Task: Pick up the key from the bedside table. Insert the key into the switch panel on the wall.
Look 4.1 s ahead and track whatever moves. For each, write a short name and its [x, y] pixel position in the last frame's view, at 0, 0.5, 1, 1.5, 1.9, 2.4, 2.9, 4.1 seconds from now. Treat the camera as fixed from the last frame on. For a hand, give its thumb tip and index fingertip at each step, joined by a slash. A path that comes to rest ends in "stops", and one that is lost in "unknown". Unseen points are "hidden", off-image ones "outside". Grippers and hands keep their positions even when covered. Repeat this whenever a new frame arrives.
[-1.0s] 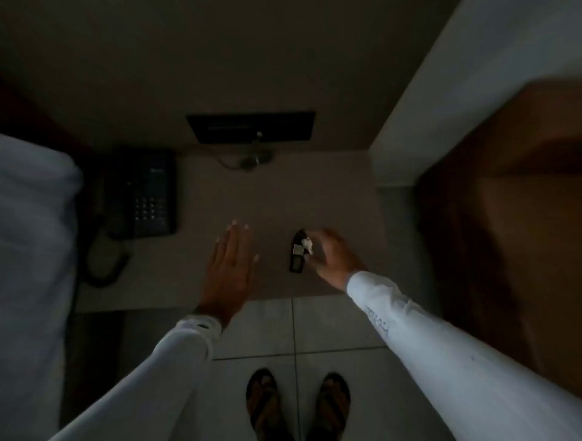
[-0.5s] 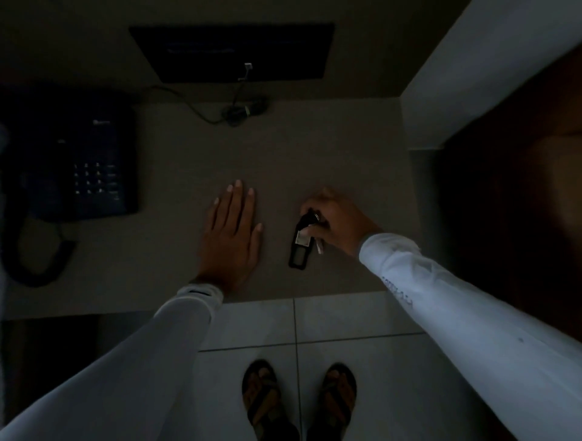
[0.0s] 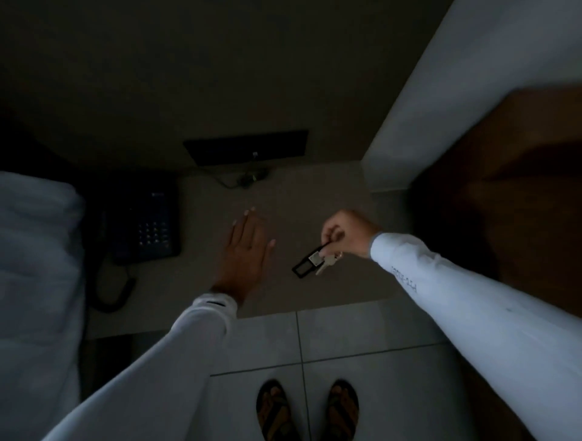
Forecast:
keys with black key tag: [317, 259] outside hidden hidden hidden hidden hidden hidden
right hand: [322, 256]/[327, 248] outside unknown

